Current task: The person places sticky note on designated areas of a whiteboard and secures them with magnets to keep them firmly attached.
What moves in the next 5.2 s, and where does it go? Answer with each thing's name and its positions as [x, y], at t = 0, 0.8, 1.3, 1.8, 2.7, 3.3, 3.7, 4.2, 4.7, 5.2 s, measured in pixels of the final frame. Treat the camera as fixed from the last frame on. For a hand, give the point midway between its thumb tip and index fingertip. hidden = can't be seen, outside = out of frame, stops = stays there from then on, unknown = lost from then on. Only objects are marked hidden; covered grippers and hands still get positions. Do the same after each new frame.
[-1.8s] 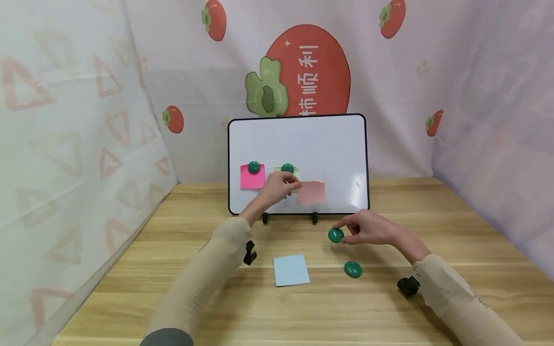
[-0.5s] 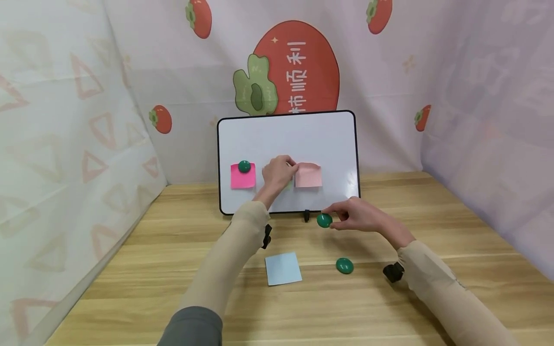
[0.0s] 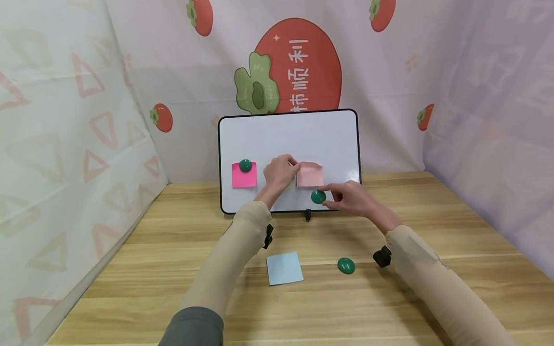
round green magnet: [318, 196] [311, 165] stops
left hand: [299, 165] [299, 165] [299, 164] [299, 164] [273, 187] [271, 211] [270, 227] [272, 248] [274, 263] [271, 264]
right hand: [322, 199] [314, 166] [311, 164] [313, 164] [321, 189] [327, 214] [332, 232] [334, 252] [342, 265] [348, 267]

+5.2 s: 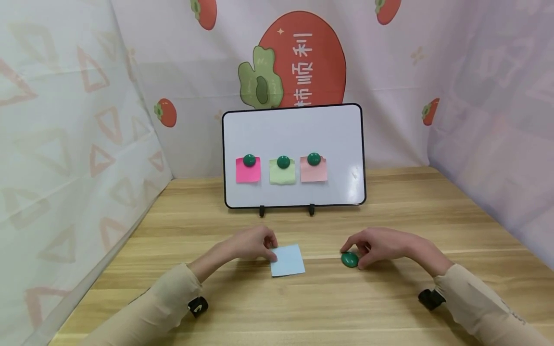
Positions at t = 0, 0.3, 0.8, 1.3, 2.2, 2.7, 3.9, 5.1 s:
light blue sticky note: [287, 260] [285, 262] [290, 254] [297, 242] [325, 207] [334, 189] [345, 169] [343, 168]
round green magnet: [350, 259] [350, 260] [350, 260] [350, 258] [350, 257] [349, 255] [350, 256] [340, 181]
left hand: [275, 258] [274, 258] [275, 254] [284, 239] [312, 204] [322, 186] [335, 162] [332, 161]
right hand: [352, 261] [352, 261] [352, 261] [352, 260] [352, 259] [352, 256] [352, 257] [343, 184]

